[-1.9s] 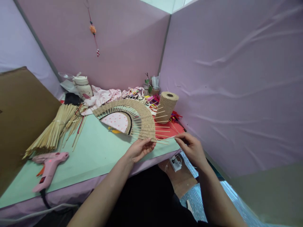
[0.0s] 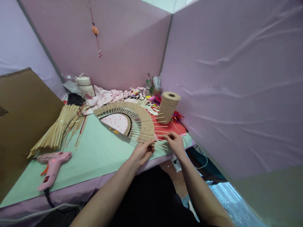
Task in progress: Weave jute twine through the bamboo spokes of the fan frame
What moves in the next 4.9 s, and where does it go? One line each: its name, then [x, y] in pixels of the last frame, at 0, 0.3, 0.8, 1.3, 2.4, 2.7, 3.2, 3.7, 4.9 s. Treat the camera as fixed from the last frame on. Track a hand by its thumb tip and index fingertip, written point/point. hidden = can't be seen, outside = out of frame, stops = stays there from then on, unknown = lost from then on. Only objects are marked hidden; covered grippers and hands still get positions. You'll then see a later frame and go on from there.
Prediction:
semicircular woven fan frame with bamboo spokes: [132, 116] [132, 117] [130, 117] [130, 116] [129, 117] [129, 118] [129, 119] [130, 119] [124, 122]
strand of jute twine: [167, 137] [171, 139] [163, 135] [157, 130] [155, 131] [158, 132] [167, 130] [155, 127] [147, 130]
left hand: [156, 140]/[156, 140] [156, 140]/[155, 140] [154, 139]/[154, 141] [152, 140]/[152, 138] [148, 140]/[149, 138] [148, 140]/[152, 137] [147, 140]/[152, 136] [148, 140]/[153, 137] [143, 133]/[136, 123]
right hand: [163, 134]/[165, 138] [171, 139]/[171, 140] [158, 134]/[159, 136] [152, 127]/[152, 130] [153, 130]/[155, 134] [157, 130]/[161, 136] [168, 130]/[167, 131] [151, 125]/[152, 127] [144, 127]/[145, 129]

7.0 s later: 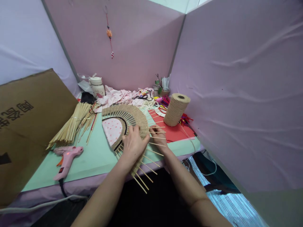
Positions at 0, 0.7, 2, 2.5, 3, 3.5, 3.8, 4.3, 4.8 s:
semicircular woven fan frame with bamboo spokes: [132, 125] [131, 127] [120, 130] [121, 132] [116, 137] [111, 137] stops
strand of jute twine: [152, 130] [165, 131] [137, 116] [134, 115] [132, 117] [124, 116] [122, 117] [123, 114] [121, 104]
left hand: [147, 132]/[140, 128] [147, 135]/[139, 130] [125, 122]/[118, 113] [128, 115]/[128, 103] [121, 121]/[128, 120] [120, 128]/[121, 124] [118, 123]/[117, 119] [118, 119]/[120, 121] [119, 121]/[120, 122]
right hand: [149, 128]/[149, 129] [166, 130]/[166, 133] [134, 117]/[130, 114] [130, 115]/[128, 113] [130, 118]/[131, 120] [124, 115]/[126, 118] [123, 115]/[127, 118] [123, 116]/[124, 117] [123, 104]/[127, 106]

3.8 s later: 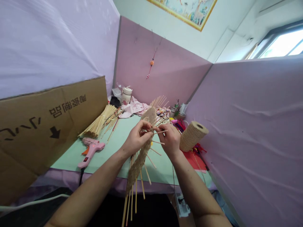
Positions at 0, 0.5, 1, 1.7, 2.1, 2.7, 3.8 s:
strand of jute twine: [156, 129] [157, 126] [166, 120] [172, 117] [157, 130] [156, 129] [166, 117]
left hand: [152, 132]/[151, 129] [152, 129]/[151, 131] [151, 131]/[152, 132] [151, 131]/[152, 131] [150, 130]/[151, 131] [152, 129]/[150, 126] [157, 127]/[157, 129]
right hand: [156, 127]/[158, 131] [158, 128]/[157, 130] [168, 120]/[169, 123] [174, 114]/[174, 118] [159, 130]/[157, 127] [154, 126]/[155, 126] [168, 117]/[167, 119]

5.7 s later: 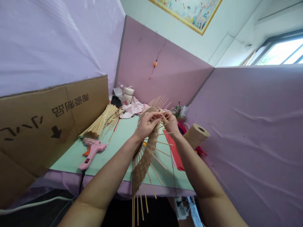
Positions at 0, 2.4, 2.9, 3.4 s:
semicircular woven fan frame with bamboo spokes: [146, 140] [159, 134] [161, 142] [160, 143]
strand of jute twine: [164, 120] hidden [166, 115] [167, 113]
left hand: [160, 119]/[162, 115] [159, 119]/[155, 106] [165, 128]/[163, 112] [163, 125]/[163, 114]

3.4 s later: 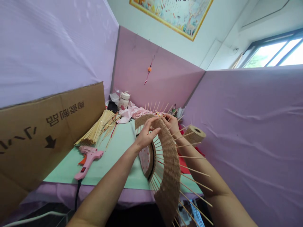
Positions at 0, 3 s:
left hand: [159, 129]/[159, 118] [154, 123]/[157, 119]

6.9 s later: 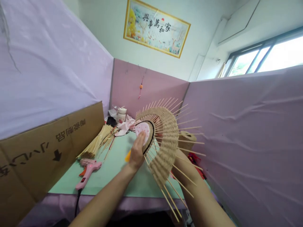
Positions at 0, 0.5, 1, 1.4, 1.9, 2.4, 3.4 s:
semicircular woven fan frame with bamboo spokes: [156, 132] [132, 95] [147, 116] [145, 125] [145, 128] [146, 132] [147, 136]
strand of jute twine: hidden [165, 124] [176, 153] [169, 162] [163, 166] [161, 172] [167, 177]
left hand: [147, 145]/[145, 132] [130, 116]/[126, 112] [133, 126]/[133, 128] [132, 132]/[132, 135] [134, 135]/[133, 137] unknown

